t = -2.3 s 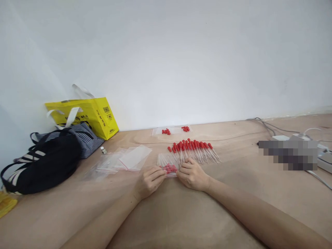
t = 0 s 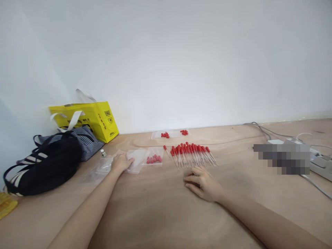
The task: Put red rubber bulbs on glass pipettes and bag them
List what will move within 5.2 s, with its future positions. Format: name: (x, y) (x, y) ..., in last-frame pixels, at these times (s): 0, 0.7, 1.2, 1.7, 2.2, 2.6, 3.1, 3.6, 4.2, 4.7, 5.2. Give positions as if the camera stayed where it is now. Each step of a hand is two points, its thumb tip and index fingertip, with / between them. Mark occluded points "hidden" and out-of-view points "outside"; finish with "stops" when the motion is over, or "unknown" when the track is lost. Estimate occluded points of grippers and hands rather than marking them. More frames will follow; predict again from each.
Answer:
clear zip bag with red seal: (135, 160) (140, 155) (186, 194) (186, 196) (188, 195) (188, 193) (188, 192) (186, 187) stops
glass pipette with red bulb: (169, 154) (169, 154) (169, 154) (169, 154) (169, 154) (169, 154) (169, 154) (169, 154) (168, 153) (156, 163) (157, 181)
left hand: (133, 157)/(129, 156) (130, 153)/(129, 155) (175, 173)/(176, 172) (172, 195)/(175, 180) (175, 188)/(179, 192) (177, 188)/(178, 190) (176, 193)/(184, 189) (165, 178)/(173, 181) (166, 148)/(167, 150) (143, 164)/(149, 161) (140, 180)/(148, 181)
right hand: (188, 185)/(184, 183) (190, 182)/(183, 175) (189, 217)/(180, 171) (191, 217)/(180, 175) (191, 220)/(179, 174) (183, 219)/(175, 174) (183, 216)/(176, 176) (186, 200)/(180, 178) stops

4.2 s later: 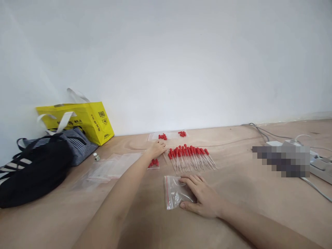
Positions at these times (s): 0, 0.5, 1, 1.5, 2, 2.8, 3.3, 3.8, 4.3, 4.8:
glass pipette with red bulb: (165, 156) (152, 169) (154, 189) (161, 190) (182, 193) hidden hidden hidden hidden hidden
glass pipette with red bulb: hidden hidden (172, 162) (172, 162) (172, 162) (172, 162) (175, 158) (152, 191) (163, 190) (174, 188)
left hand: (164, 151)/(164, 153) (139, 168)/(146, 166) (136, 187)/(145, 187) (144, 188)/(152, 188) (173, 192)/(171, 185) (171, 154)/(171, 155) (176, 146)/(171, 141) (142, 183)/(141, 180) (155, 185)/(153, 182) (165, 187)/(164, 190)

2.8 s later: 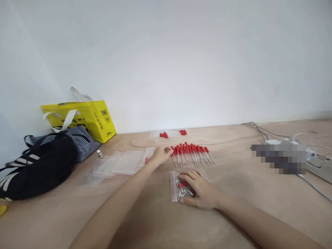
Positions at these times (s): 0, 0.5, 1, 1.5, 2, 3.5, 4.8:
glass pipette with red bulb: (174, 159) (176, 155) (155, 185) (164, 184) (175, 182) (182, 187) hidden
glass pipette with red bulb: hidden hidden (174, 159) (174, 159) (174, 159) (174, 159) (168, 153)
left hand: (172, 151)/(172, 152) (177, 144)/(172, 139) (144, 178)/(143, 175) (157, 180)/(155, 177) (166, 182)/(166, 185) (171, 191)/(171, 194) (166, 139)/(166, 139)
right hand: (182, 205)/(177, 179) (182, 204)/(177, 179) (183, 203)/(178, 180) (183, 204)/(178, 180) (183, 204)/(178, 179) (191, 209)/(184, 177) (190, 210)/(182, 181)

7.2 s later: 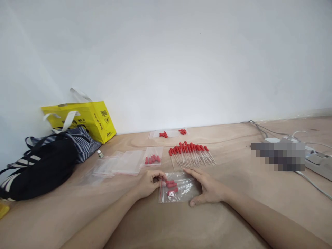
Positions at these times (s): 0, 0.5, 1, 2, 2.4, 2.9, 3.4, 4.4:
clear zip bag with red seal: (177, 187) (178, 187) (179, 187) (180, 188) (182, 188) (183, 186) (186, 185) (182, 186)
glass pipette with red bulb: (177, 181) (178, 180) (179, 178) (179, 179) (181, 177) (183, 175) hidden hidden
glass pipette with red bulb: (173, 159) (173, 159) (175, 157) (154, 177) (155, 175) (170, 181) (182, 184) hidden
left hand: (166, 184)/(167, 182) (166, 163)/(167, 160) (175, 146)/(175, 145) (151, 174)/(145, 172) (152, 174)/(145, 173) (165, 182)/(163, 182) (177, 181)/(181, 178) (165, 157)/(169, 154)

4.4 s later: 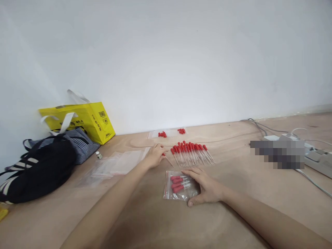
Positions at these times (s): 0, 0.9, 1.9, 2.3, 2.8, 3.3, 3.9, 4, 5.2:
clear zip bag with red seal: (181, 186) (181, 187) (184, 185) (177, 179) (180, 182) (179, 181) (178, 183) (177, 184) (178, 186)
glass pipette with red bulb: (167, 159) (152, 187) (172, 196) (162, 180) (168, 185) (170, 185) (171, 187) (171, 187) (173, 192)
left hand: (163, 157)/(167, 154) (142, 184)/(144, 188) (176, 196)/(173, 198) (159, 179)/(162, 179) (164, 185)/(165, 179) (163, 179)/(164, 182) (159, 185)/(163, 169) (159, 184)/(163, 170) (165, 186)/(165, 177)
right hand: (191, 208)/(181, 172) (191, 208)/(182, 173) (190, 207)/(181, 172) (194, 203)/(185, 169) (192, 202)/(185, 170) (190, 200)/(183, 170) (192, 202)/(183, 171) (194, 202)/(184, 172) (195, 177)/(187, 172)

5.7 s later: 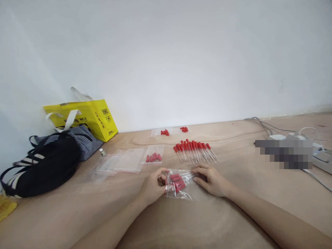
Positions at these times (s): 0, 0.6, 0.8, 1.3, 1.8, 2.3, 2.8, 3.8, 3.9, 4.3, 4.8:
clear zip bag with red seal: (180, 184) (179, 184) (179, 184) (177, 190) (169, 187) (174, 181) (174, 175) (174, 172) stops
left hand: (174, 187)/(170, 174) (183, 144)/(181, 142) (186, 143)/(183, 142) (175, 180)/(176, 176) (163, 189)/(158, 194) (176, 209)/(177, 181) (171, 192)/(168, 195) (163, 186)/(167, 187) (162, 184)/(165, 186) (174, 183)/(179, 182) (173, 182)/(176, 182)
right hand: (195, 179)/(190, 174) (196, 198)/(188, 171) (196, 198)/(187, 170) (193, 193)/(183, 187) (181, 213)/(173, 190) (185, 191)/(173, 184) (185, 186)/(182, 185) (190, 180)/(186, 182) (190, 179)/(187, 181) (187, 179)/(185, 182) (187, 179)/(186, 183)

